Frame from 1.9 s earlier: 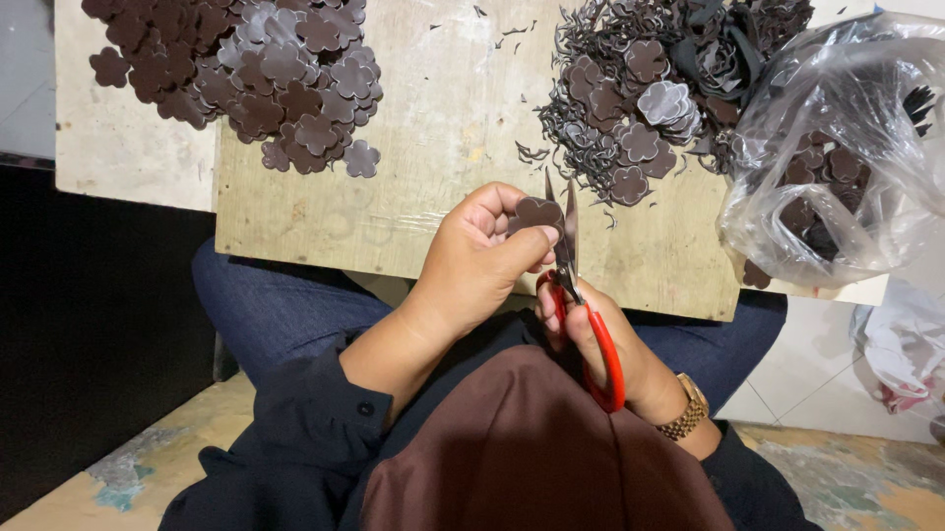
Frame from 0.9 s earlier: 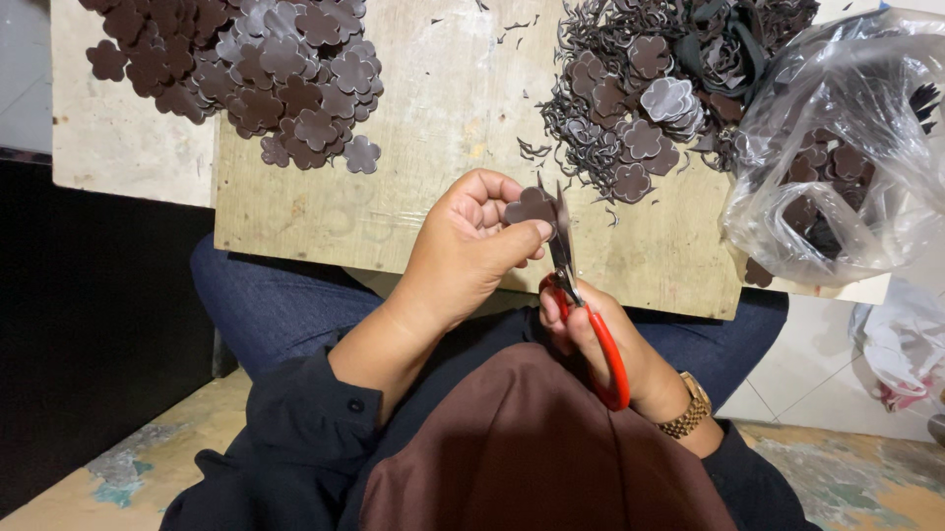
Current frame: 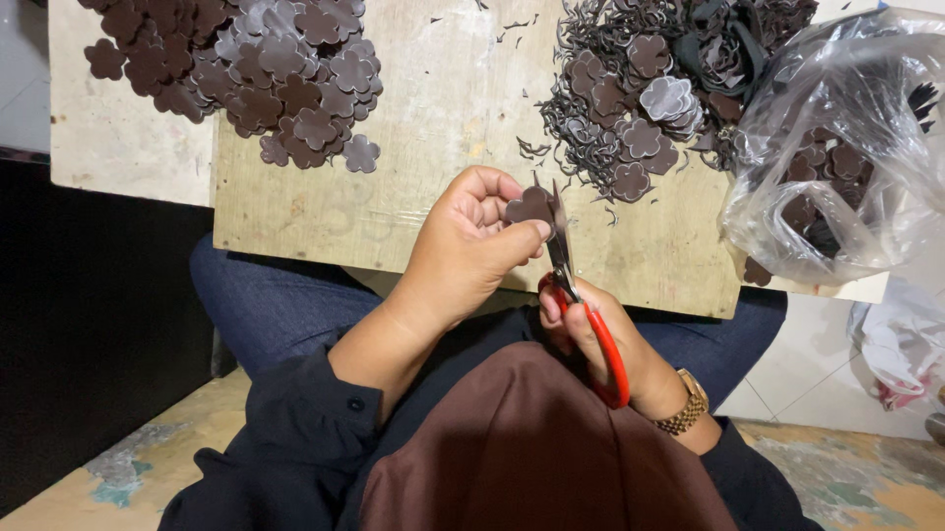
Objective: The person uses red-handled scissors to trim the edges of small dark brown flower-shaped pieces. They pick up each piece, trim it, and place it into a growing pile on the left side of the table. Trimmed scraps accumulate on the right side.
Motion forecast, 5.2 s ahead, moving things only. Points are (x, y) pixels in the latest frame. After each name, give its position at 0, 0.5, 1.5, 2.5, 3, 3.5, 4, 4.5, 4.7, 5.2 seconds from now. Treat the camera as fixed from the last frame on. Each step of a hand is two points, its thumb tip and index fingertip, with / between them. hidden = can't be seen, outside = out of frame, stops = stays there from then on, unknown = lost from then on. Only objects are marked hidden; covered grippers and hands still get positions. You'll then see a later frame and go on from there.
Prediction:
dark brown flower piece: (530, 209) (534, 207) (552, 208) (540, 216) (543, 222) (552, 233) stops
left hand: (540, 228)/(520, 198) (536, 221)/(516, 195) (555, 228)/(544, 240) (546, 230)/(542, 229) (544, 232)/(544, 227) (555, 245)/(556, 242) (545, 245)/(546, 243) (551, 236)/(549, 234) (548, 243)/(545, 242) (546, 233)/(542, 230)
right hand: (573, 309)/(550, 322) (574, 305)/(552, 323) (579, 301)/(559, 318) (572, 307)/(546, 318) (574, 316)/(526, 299) (590, 321)/(532, 290) (580, 315)/(529, 301) (580, 314)/(526, 288) (584, 317)/(530, 297) (574, 307)/(551, 315)

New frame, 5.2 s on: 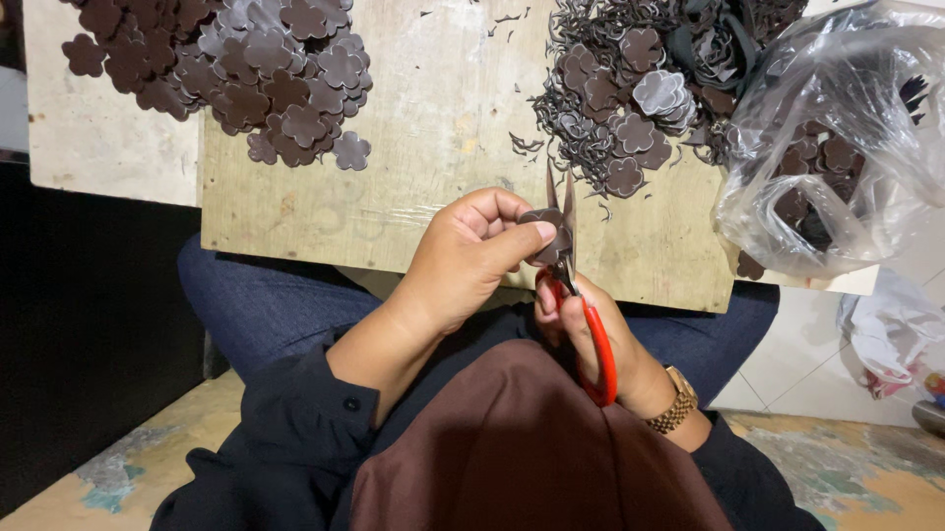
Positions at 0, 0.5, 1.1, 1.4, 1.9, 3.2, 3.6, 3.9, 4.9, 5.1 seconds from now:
dark brown flower piece: (545, 235) (537, 232) (516, 213) (519, 216) (521, 218) (517, 214) stops
left hand: (541, 230)/(537, 226) (535, 223)/(531, 222) (527, 216)/(525, 212) (533, 217)/(528, 225) (535, 218)/(527, 229) (526, 227)/(515, 197) (531, 225)/(512, 198) (525, 222)/(506, 190) stops

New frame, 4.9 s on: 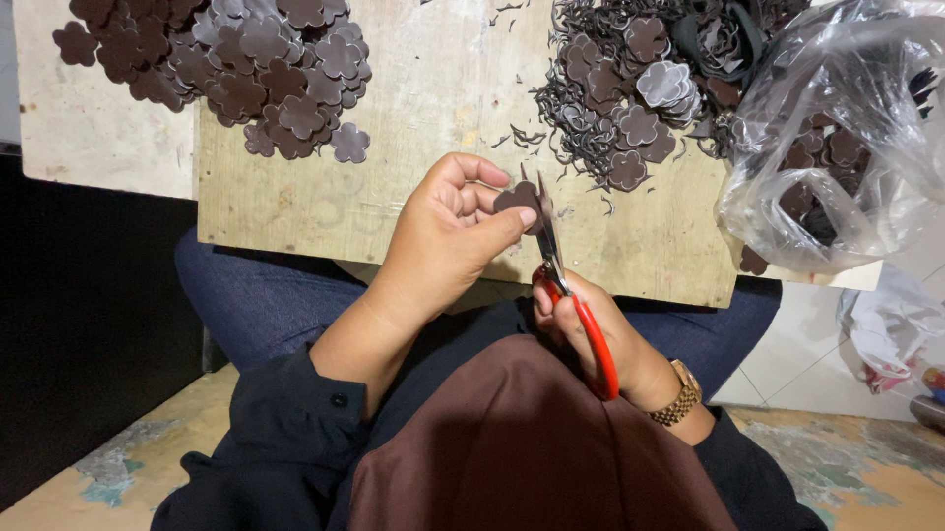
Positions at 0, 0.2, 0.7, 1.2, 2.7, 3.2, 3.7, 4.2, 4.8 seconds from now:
dark brown flower piece: (518, 204) (518, 203) (524, 207) (527, 217) (542, 228) (545, 229) (536, 228) (528, 225) (516, 213)
left hand: (526, 215)/(505, 182) (522, 214)/(503, 181) (529, 215)/(518, 194) (535, 224)/(528, 214) (538, 220)/(532, 221) (537, 224)/(533, 222) (530, 221)/(526, 216) (523, 215)/(520, 214) (517, 208)/(519, 199)

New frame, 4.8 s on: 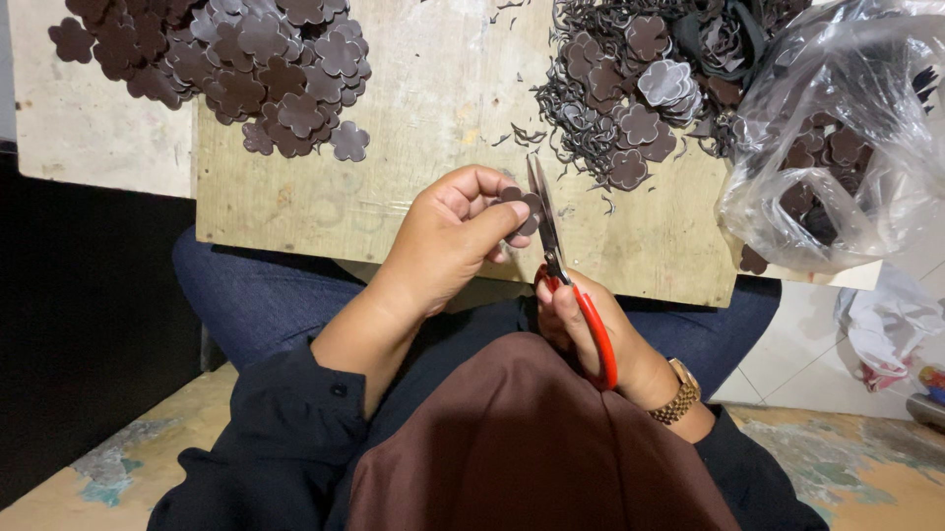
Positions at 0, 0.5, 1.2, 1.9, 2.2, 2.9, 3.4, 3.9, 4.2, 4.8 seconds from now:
red-handled scissors: (560, 270) (598, 247) (634, 205) (652, 194) (658, 179) (655, 184) (661, 159) (651, 146) (645, 144) (642, 144)
dark brown flower piece: (517, 212) (515, 198) (359, 131) hidden hidden hidden hidden hidden hidden hidden
left hand: (518, 207)/(519, 198) (472, 180)/(514, 181) (358, 116)/(355, 122) (269, 54)/(135, 34) (273, 24)/outside (300, 61)/(175, 25) (463, 138)/(359, 62) (513, 123)/(437, 34) (497, 89)/(412, 15) (489, 72)/(407, 7)
right hand: (562, 289)/(543, 310) (597, 266)/(574, 284) (615, 219)/(646, 218) (637, 208)/(660, 204) (634, 193)/(663, 195) (632, 194)/(663, 191) (641, 180)/(665, 176) (631, 162)/(657, 159) (622, 161)/(650, 162) (621, 159)/(651, 165)

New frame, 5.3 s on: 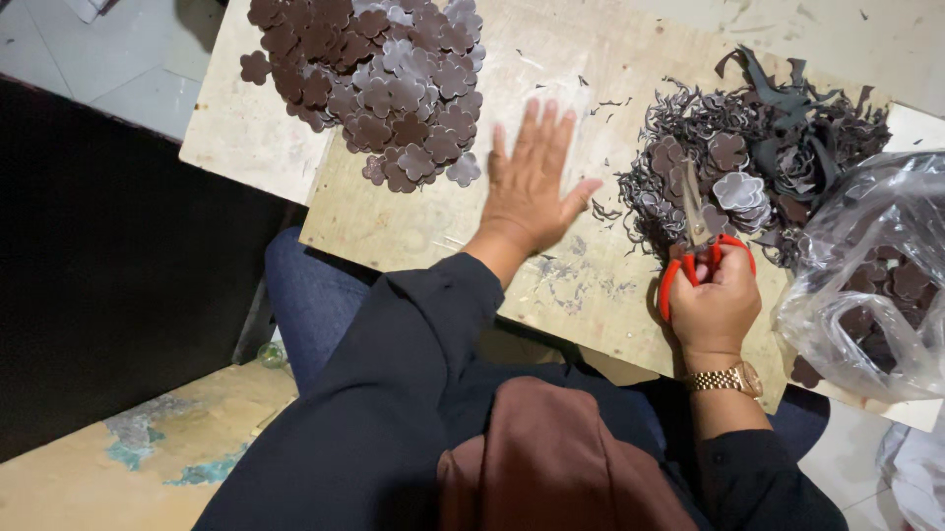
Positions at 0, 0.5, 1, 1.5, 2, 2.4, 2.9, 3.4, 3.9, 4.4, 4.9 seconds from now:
red-handled scissors: (698, 242) (743, 248) (745, 261) (736, 260) (725, 261) (721, 256) (718, 252) (708, 255) (709, 257) (695, 282) (765, 273)
brown flower piece with traced outline: (737, 192) (737, 192) (737, 192) (728, 195) (692, 192) (594, 221) (599, 230) (614, 243) (597, 216) (633, 224) (666, 259)
left hand: (596, 178)/(567, 106) (679, 217)/(639, 133) (722, 217)/(721, 144) (733, 214)/(734, 173) (697, 193)/(685, 186) (599, 229)/(578, 187) (589, 235)/(590, 225) (591, 260)/(585, 266) (573, 237)/(571, 227) (601, 256)/(602, 247) (634, 286)/(640, 244)
right hand: (675, 254)/(704, 260) (699, 255)/(730, 245) (708, 244)/(732, 256) (698, 242)/(728, 245) (692, 243)/(721, 245) (684, 253)/(714, 254) (681, 253)/(711, 254) (676, 264)/(705, 257) (674, 258)/(701, 263) (648, 291)/(662, 286) (677, 280)/(708, 281)

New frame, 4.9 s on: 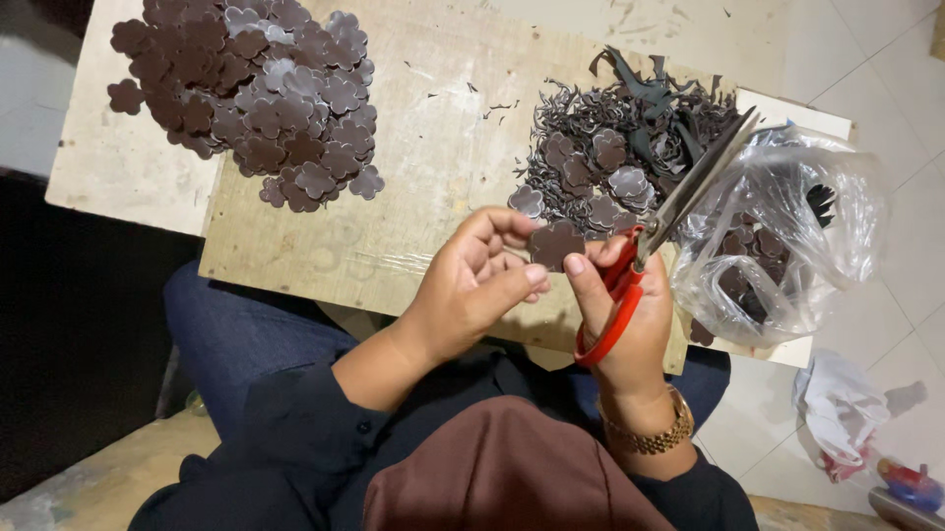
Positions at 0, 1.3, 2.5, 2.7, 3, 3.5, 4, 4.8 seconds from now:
red-handled scissors: (645, 246) (551, 309) (547, 303) (548, 304) (548, 308) (542, 309) stops
brown flower piece with traced outline: (555, 245) (532, 237) (528, 232) (526, 233) (522, 232) (513, 234) (513, 242) (517, 244)
left hand: (535, 274)/(536, 234) (535, 249)/(516, 257) (532, 241)/(515, 247) (528, 247)/(512, 249) (526, 248)/(506, 243) (514, 247)/(499, 245) (516, 256)/(498, 251) (523, 256)/(520, 245)
right hand: (575, 263)/(602, 260) (544, 329)/(513, 323) (547, 320)/(524, 338) (550, 321)/(524, 341) (548, 327)/(526, 343) (544, 332)/(526, 350) (539, 335)/(518, 348) (542, 340)/(512, 346)

